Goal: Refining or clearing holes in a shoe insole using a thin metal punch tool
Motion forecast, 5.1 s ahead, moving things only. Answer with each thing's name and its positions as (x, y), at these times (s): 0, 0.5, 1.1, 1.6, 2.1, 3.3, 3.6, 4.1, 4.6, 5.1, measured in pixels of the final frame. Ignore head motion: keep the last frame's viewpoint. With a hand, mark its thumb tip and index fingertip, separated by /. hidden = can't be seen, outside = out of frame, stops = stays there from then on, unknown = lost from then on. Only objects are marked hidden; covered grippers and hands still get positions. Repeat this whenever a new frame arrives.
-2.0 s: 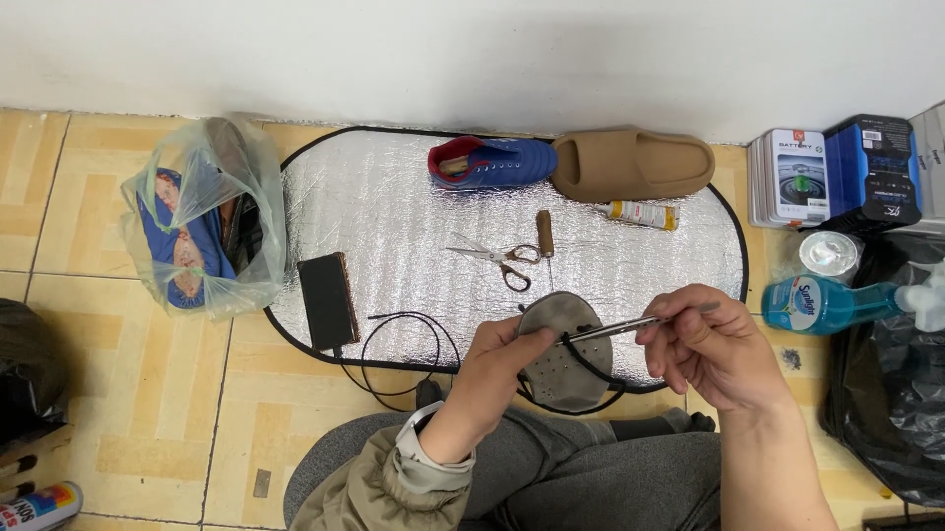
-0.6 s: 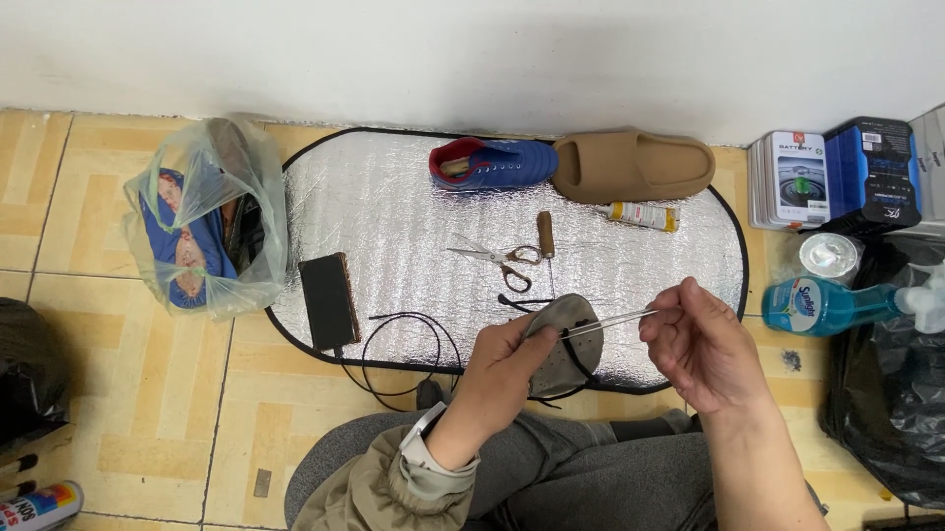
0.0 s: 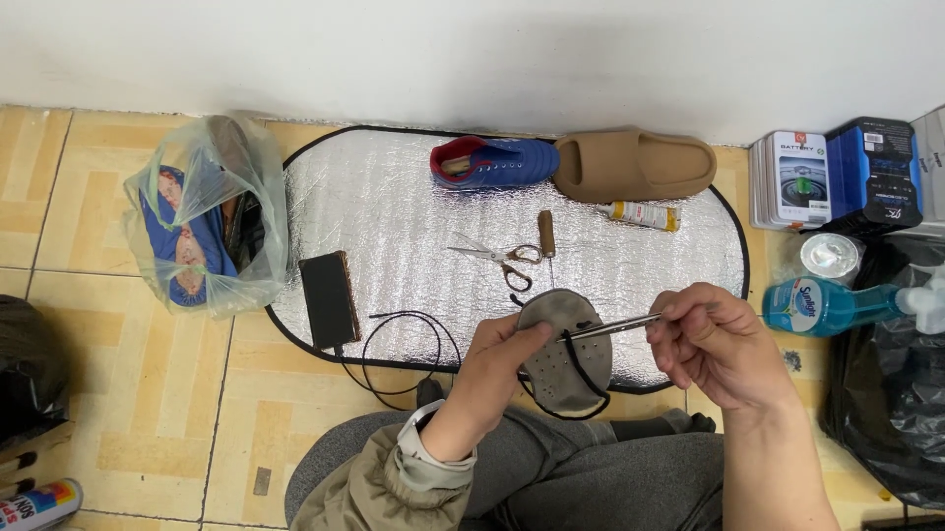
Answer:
grey perforated insole: (565, 350) (568, 348) (565, 344) (567, 343) (567, 344) (569, 347) (576, 347) (557, 332) (548, 328) (541, 326)
metal tweezers: (626, 323) (631, 321) (619, 313) (618, 315) (619, 315) (629, 320) (638, 304) (631, 286) (616, 277) (618, 286)
black shoelace: (576, 361) (574, 364) (571, 358) (569, 359) (570, 359) (573, 366) (583, 361) (566, 352) (563, 348) (554, 346)
left hand: (542, 330)/(567, 327) (546, 334)/(570, 336) (548, 335)/(570, 343) (549, 332)/(562, 347) (550, 335)/(566, 347) (549, 338)/(568, 348) (553, 339)/(557, 367) (521, 325)/(539, 339) (511, 322)/(533, 331) (502, 319)/(514, 336)
right hand: (692, 313)/(677, 315) (695, 298)/(670, 308) (690, 280)/(660, 290) (690, 290)/(660, 295) (678, 283)/(651, 292) (691, 281)/(664, 298) (706, 272)/(675, 279) (698, 256)/(659, 256) (681, 220)/(641, 243) (667, 269)/(639, 260)

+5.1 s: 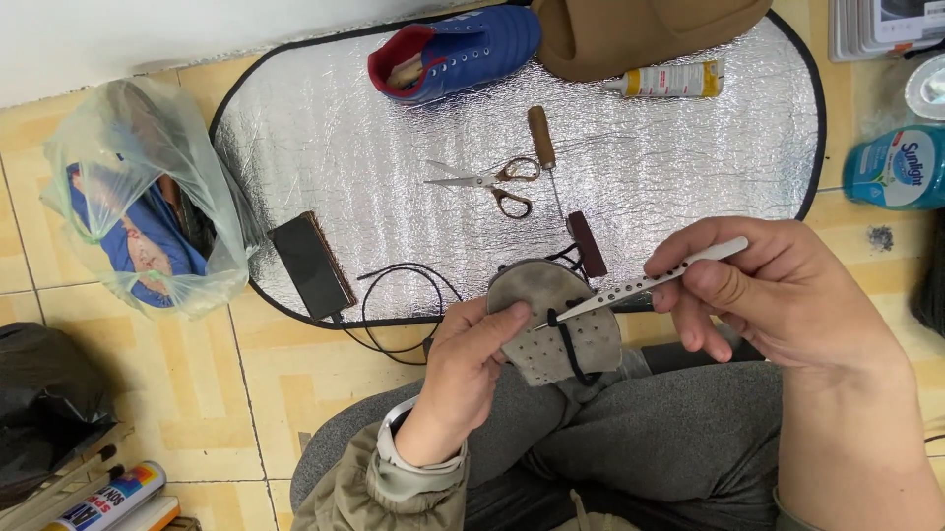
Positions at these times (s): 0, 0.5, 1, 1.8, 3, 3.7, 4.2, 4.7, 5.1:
grey perforated insole: (555, 323) (559, 328) (561, 329) (575, 341) (571, 368) stops
metal tweezers: (638, 286) (636, 273) (636, 285) (634, 318) (631, 340) (638, 345) (641, 349) (641, 343) (646, 339)
black shoelace: (569, 344) (574, 346) (576, 351) (584, 358) (579, 384) stops
left hand: (515, 313)/(527, 331) (527, 318)/(554, 316) (528, 320)/(549, 336) (544, 327)/(564, 333) (556, 346)/(573, 364) (555, 348)/(578, 354) (561, 348)/(583, 356) stops
right hand: (690, 271)/(661, 261) (690, 246)/(670, 247) (702, 251)/(669, 260) (716, 302)/(688, 300) (694, 316)/(672, 314) (698, 324)/(670, 316) (710, 320)/(682, 323) (714, 309)/(687, 319) (726, 310)/(700, 320)

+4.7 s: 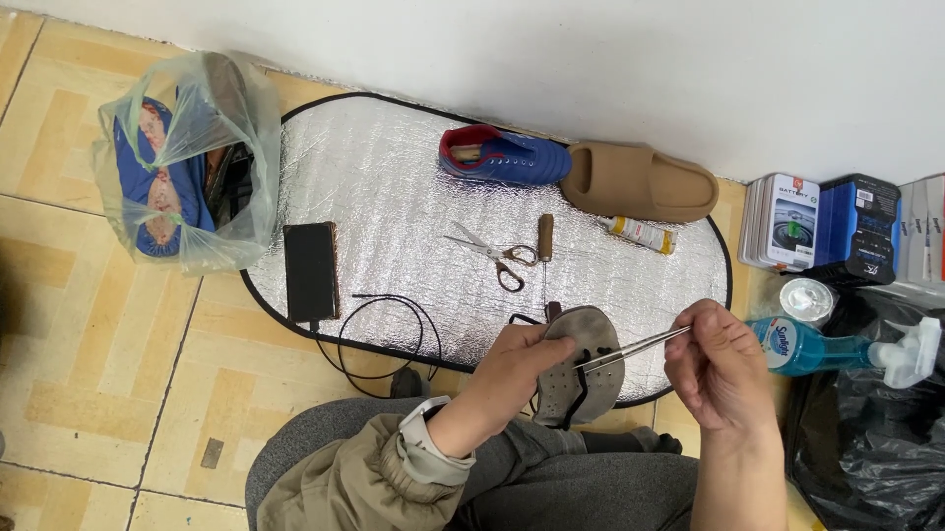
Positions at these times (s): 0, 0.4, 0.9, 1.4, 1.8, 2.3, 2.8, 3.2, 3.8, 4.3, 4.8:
metal tweezers: (641, 345) (647, 341) (659, 335) (645, 337) (636, 331) (631, 335) (636, 339) (637, 345) (638, 352) (642, 344) (648, 345)
black shoelace: (583, 385) (582, 380) (598, 375) (595, 380) (593, 373) (580, 382) (586, 392) (588, 397) (588, 400) (590, 404) (593, 378)
left hand: (565, 346)/(586, 356) (563, 344)/(581, 359) (579, 376)/(580, 356) (559, 379)/(590, 354) (576, 365)/(580, 352) (585, 365)/(588, 342) (593, 379)/(593, 346) (596, 382)/(599, 342) (597, 388)/(600, 343) (605, 394)/(607, 346) (588, 381)/(602, 340)
right hand: (716, 316)/(688, 324) (728, 318)/(702, 326) (756, 323)/(731, 327) (730, 315)/(702, 319) (723, 319)/(697, 321) (721, 327)/(697, 330) (702, 327)/(667, 321) (712, 329)/(684, 348) (703, 348)/(683, 347) (707, 320)/(670, 322) (712, 328)/(680, 328)

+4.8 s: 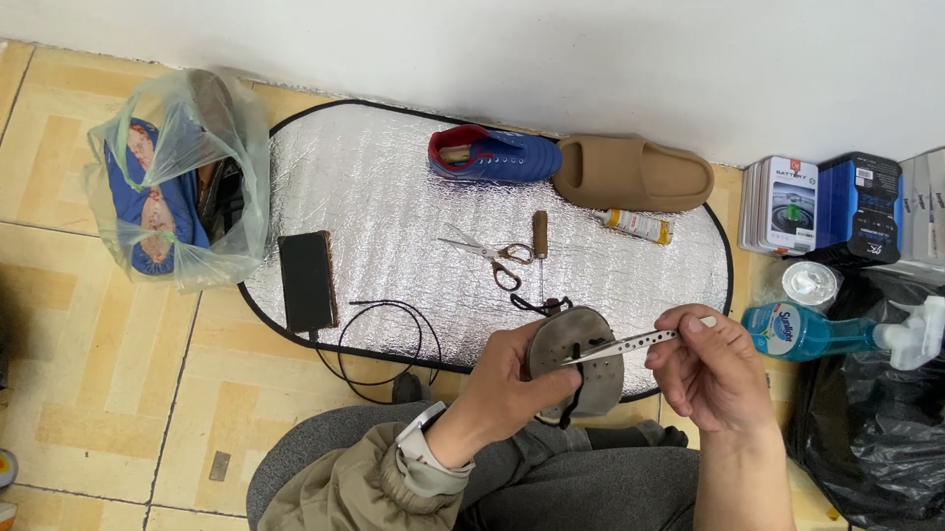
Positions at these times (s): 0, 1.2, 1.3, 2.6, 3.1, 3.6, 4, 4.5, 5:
metal tweezers: (636, 342) (643, 349) (650, 347) (640, 335) (621, 328) (624, 330) (619, 343) (634, 337) (628, 337)
black shoelace: (579, 379) (570, 393) (570, 397) (569, 365) (571, 365) (571, 364) (570, 363) (575, 365) (564, 359)
left hand: (573, 382)/(588, 340) (578, 380)/(575, 349) (577, 384)/(577, 348) (582, 392)/(584, 339) (581, 389)/(581, 337) (579, 386)/(578, 330) (582, 387)/(580, 336) (592, 385)/(586, 335) (575, 377)/(577, 337)
right hand: (700, 323)/(668, 324) (713, 357)/(679, 352) (726, 357)/(695, 352) (738, 330)/(695, 333) (695, 314)/(656, 312) (690, 310)/(654, 311) (698, 333)/(675, 336) (713, 307)/(673, 317) (717, 318)/(685, 327)

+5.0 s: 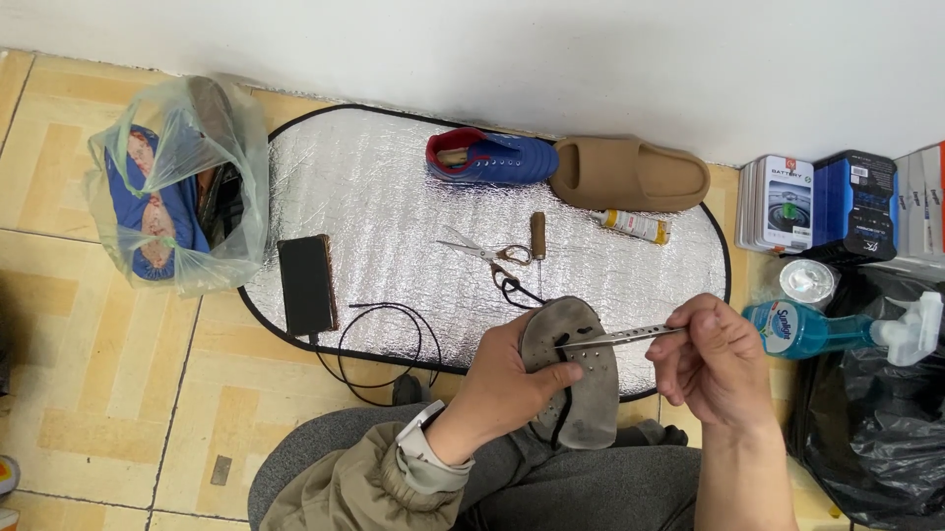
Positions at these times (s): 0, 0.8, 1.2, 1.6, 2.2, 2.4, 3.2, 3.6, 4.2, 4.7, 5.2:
grey perforated insole: (571, 372) (571, 369) (571, 369) (570, 359) (572, 381) (574, 384) (574, 391) (575, 383) (577, 377) (574, 380) (574, 385)
metal tweezers: (626, 336) (641, 329) (631, 328) (627, 324) (602, 337) (607, 335) (612, 343) (618, 340) (628, 331) stops
black shoelace: (563, 358) (562, 357) (563, 357) (569, 377) (560, 386) (562, 386) (563, 389) (566, 393) (569, 362) (562, 386) (562, 389)
left hand: (573, 377)/(576, 337) (579, 381)/(574, 336) (574, 381)/(576, 335) (566, 348)/(576, 335) (567, 361)/(572, 336) (569, 364)/(575, 334) (573, 370)/(582, 322) (576, 376)/(584, 328) (586, 381)/(589, 330) (567, 362)/(577, 322) (566, 363)/(574, 315)
right hand: (715, 317)/(683, 326) (738, 313)/(694, 319) (727, 317)/(683, 322) (702, 306)/(658, 309) (676, 322)/(640, 323) (693, 318)/(662, 331) (680, 339)/(667, 340) (690, 311)/(652, 316) (697, 313)/(665, 316) (688, 320)/(656, 318) (690, 316)/(653, 306)

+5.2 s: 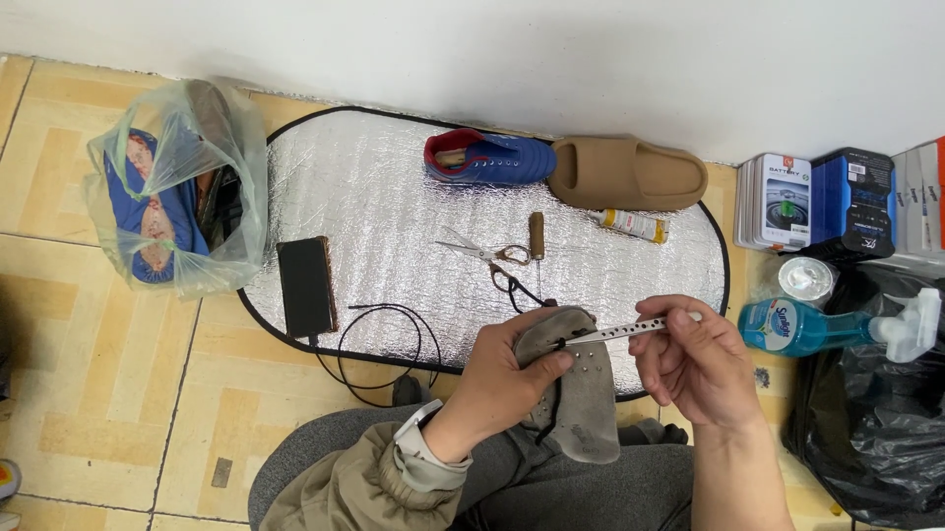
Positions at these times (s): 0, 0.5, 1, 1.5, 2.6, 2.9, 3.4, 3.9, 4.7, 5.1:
grey perforated insole: (570, 383) (571, 385) (571, 375) (572, 377) (573, 378) (572, 380) (567, 357) (573, 381) (572, 385) (574, 378)
black shoelace: (558, 388) (559, 389) (561, 354) (562, 355) (566, 356) (564, 356) (563, 384) (562, 390) stops
left hand: (562, 362)/(570, 315) (565, 367)/(582, 323) (570, 372)/(574, 329) (571, 376)/(583, 330) (573, 379)/(581, 327) (573, 378)/(582, 326) (572, 362)/(575, 342) (570, 374)/(583, 323) (576, 376)/(583, 322) (573, 376)/(583, 331)
right hand: (685, 315)/(648, 305) (696, 317)/(659, 322) (698, 310)/(669, 314) (728, 320)/(690, 325) (696, 309)/(664, 319) (690, 319)/(659, 307) (701, 314)/(664, 318) (702, 309)/(666, 314) (687, 330)/(666, 326) (702, 318)/(670, 317)

